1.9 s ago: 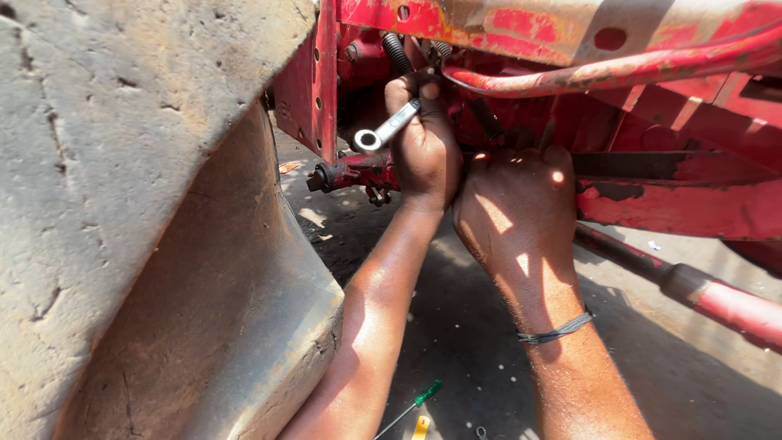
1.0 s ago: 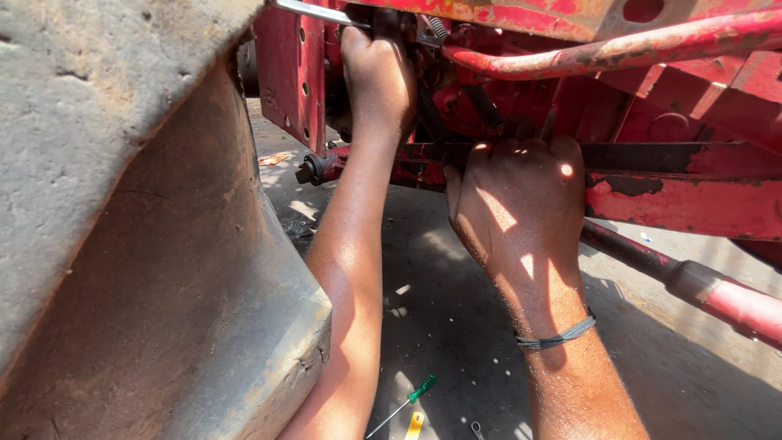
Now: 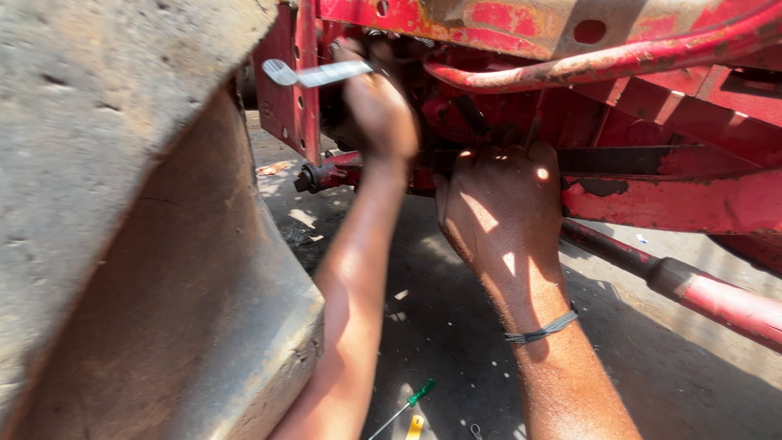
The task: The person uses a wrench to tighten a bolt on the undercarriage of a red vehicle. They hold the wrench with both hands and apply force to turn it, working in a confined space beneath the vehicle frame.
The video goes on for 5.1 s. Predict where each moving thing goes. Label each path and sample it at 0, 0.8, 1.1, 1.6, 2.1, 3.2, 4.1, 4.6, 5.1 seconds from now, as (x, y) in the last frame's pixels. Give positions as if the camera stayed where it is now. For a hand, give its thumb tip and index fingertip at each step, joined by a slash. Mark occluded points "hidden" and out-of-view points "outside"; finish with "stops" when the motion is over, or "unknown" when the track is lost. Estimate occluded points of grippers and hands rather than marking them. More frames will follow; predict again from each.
silver ring wrench: (342, 71) (397, 120) (387, 107) (324, 34) (404, 131) (324, 40) (382, 106) (336, 35) (361, 102)
left hand: (369, 49)/(361, 32) (424, 88)/(420, 80) (408, 74)/(406, 66) (370, 51)/(373, 51) (430, 94)/(423, 86) (362, 28)/(370, 23) (410, 75)/(415, 69) (370, 37)/(382, 51) (401, 71)/(399, 68)

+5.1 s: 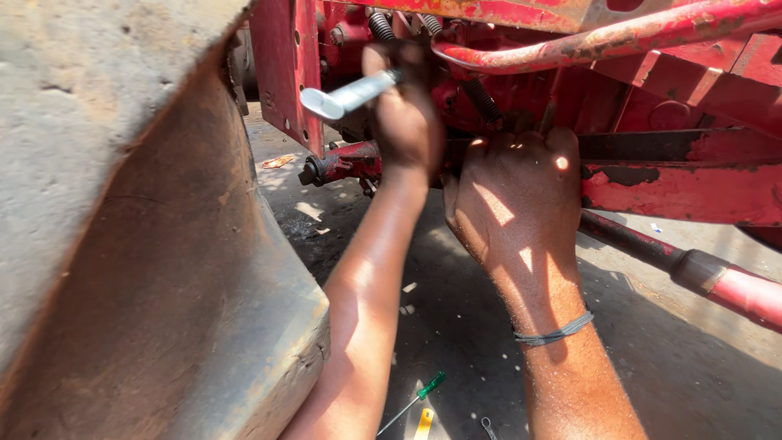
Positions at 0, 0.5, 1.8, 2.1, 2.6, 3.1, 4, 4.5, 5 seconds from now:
silver ring wrench: (367, 88) (431, 133) (430, 139) (396, 113) (379, 102) (364, 89) (328, 32) (396, 104) (402, 101)
left hand: (409, 53)/(406, 50) (458, 93)/(452, 66) (453, 97)/(453, 82) (422, 78)/(425, 69) (408, 69)/(409, 63) (389, 61)/(396, 58) (359, 27)/(370, 25) (427, 73)/(429, 60) (421, 66)/(425, 58)

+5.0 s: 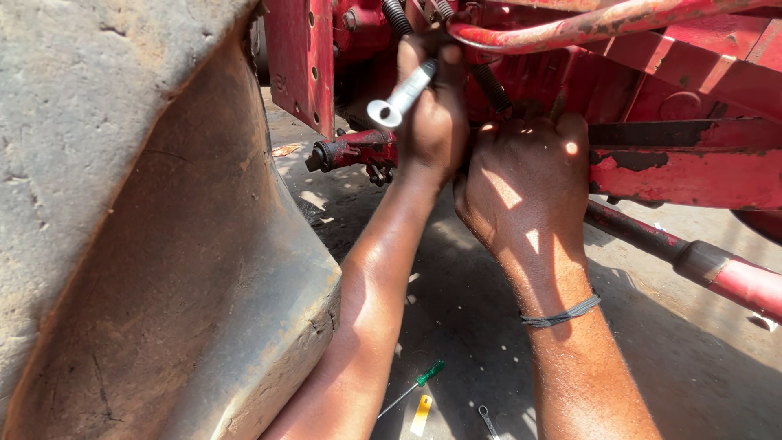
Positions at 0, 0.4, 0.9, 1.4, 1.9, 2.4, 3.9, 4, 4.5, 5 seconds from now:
silver ring wrench: (414, 84) (373, 6) (346, 21) (428, 101) outside (421, 105) (349, 34) (365, 57) (437, 102) (437, 111)
left hand: (435, 50)/(439, 42) (386, 17)/(391, 13) (391, 11)/(399, 22) (453, 62)/(448, 44) (389, 14)/(397, 20) (450, 59)/(441, 40) (396, 7)/(410, 17) (401, 24)/(420, 24) (463, 64)/(457, 40) (464, 71)/(461, 46)
right hand: (474, 159)/(493, 162) (456, 172)/(498, 165) (459, 171)/(500, 165) (458, 170)/(497, 163) (454, 172)/(498, 164) (472, 165)/(494, 164) (456, 175)/(496, 162) (463, 172)/(496, 162) (483, 159)/(493, 151) (477, 161)/(496, 155)

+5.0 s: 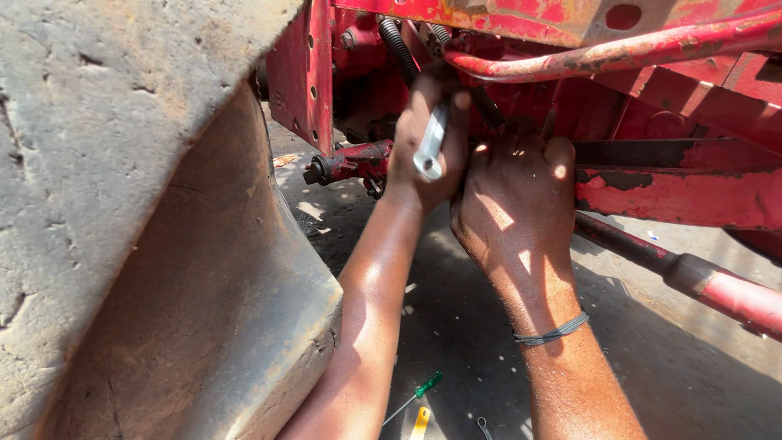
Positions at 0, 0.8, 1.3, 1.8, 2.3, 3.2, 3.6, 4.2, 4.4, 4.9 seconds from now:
silver ring wrench: (434, 132) (342, 51) (427, 129) (443, 149) (343, 40) (447, 132) (432, 126) (445, 145) (386, 98) (360, 31)
left hand: (459, 95)/(456, 70) (378, 37)/(384, 42) (451, 91)/(446, 69) (467, 103)/(466, 87) (377, 42)/(382, 23) (469, 93)/(465, 66) (455, 90)/(450, 70) (464, 104)/(467, 83) (433, 68)/(432, 61) (395, 36)/(399, 23)
right hand: (473, 180)/(491, 173) (455, 191)/(493, 181) (480, 178)/(493, 175) (480, 180)/(491, 175) (457, 190)/(495, 178) (478, 179)/(487, 164) (477, 179)/(493, 176) (478, 177)/(495, 176) (474, 179)/(494, 180) (458, 188)/(495, 180)

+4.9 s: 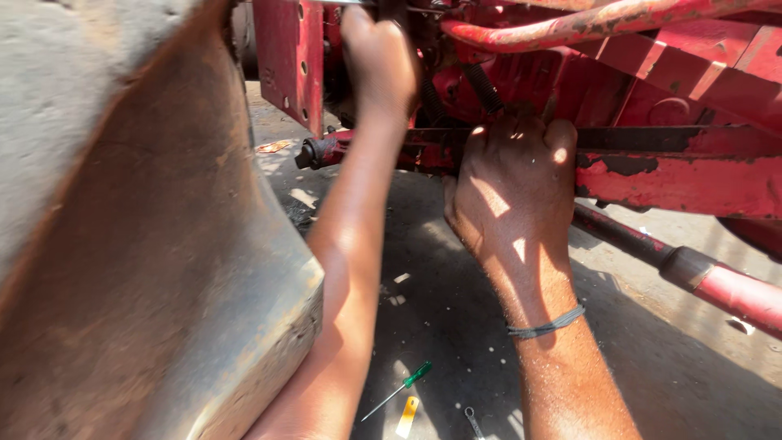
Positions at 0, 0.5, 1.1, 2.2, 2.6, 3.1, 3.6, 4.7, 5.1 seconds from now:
silver ring wrench: (354, 2) (350, 38) (421, 106) (426, 109) (340, 2) (407, 109) (394, 78) (432, 125) (436, 108)
left hand: (391, 10)/outside (406, 10)/(389, 1) (439, 64)/(442, 47) (451, 67)/(445, 45) outside (424, 41)/(420, 31) (432, 48)/(436, 40) (442, 67)/(439, 53) (464, 65)/(460, 42)
right hand: (452, 171)/(491, 164) (456, 169)/(492, 159) (473, 161)/(489, 161) (474, 164)/(486, 161) (457, 171)/(487, 161) (468, 167)/(486, 158) stops

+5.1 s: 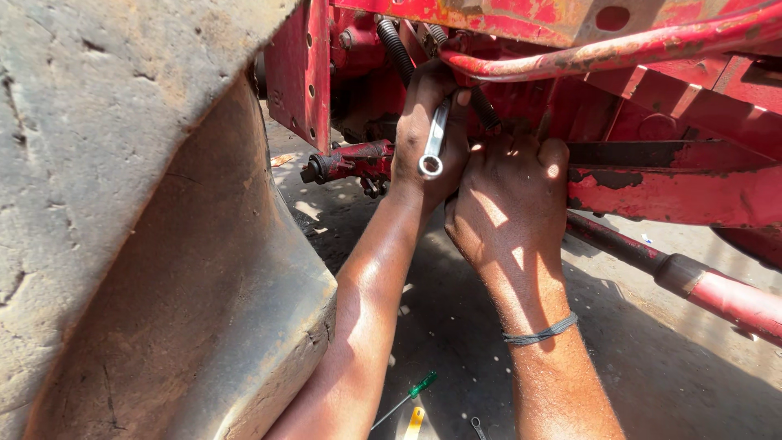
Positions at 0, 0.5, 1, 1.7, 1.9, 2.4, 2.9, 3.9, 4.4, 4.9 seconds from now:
silver ring wrench: (437, 128) (343, 23) (434, 134) (371, 92) (367, 78) (345, 30) (366, 82) (334, 24) (393, 108) (392, 106)
left hand: (463, 89)/(459, 68) (383, 31)/(378, 15) (435, 76)/(424, 61) (404, 64)/(408, 62) (403, 54)/(408, 55) (386, 23)/(392, 17) (411, 56)/(404, 52) (374, 13)/(387, 35) (435, 77)/(432, 65) (431, 70)/(432, 62)
right hand: (472, 178)/(489, 172) (459, 185)/(489, 176) (469, 181)/(487, 175) (465, 181)/(489, 175) (459, 187)/(489, 177) (455, 188)/(490, 176) (462, 185)/(488, 175) (452, 188)/(487, 177) (465, 181)/(485, 175) (467, 180)/(488, 174)

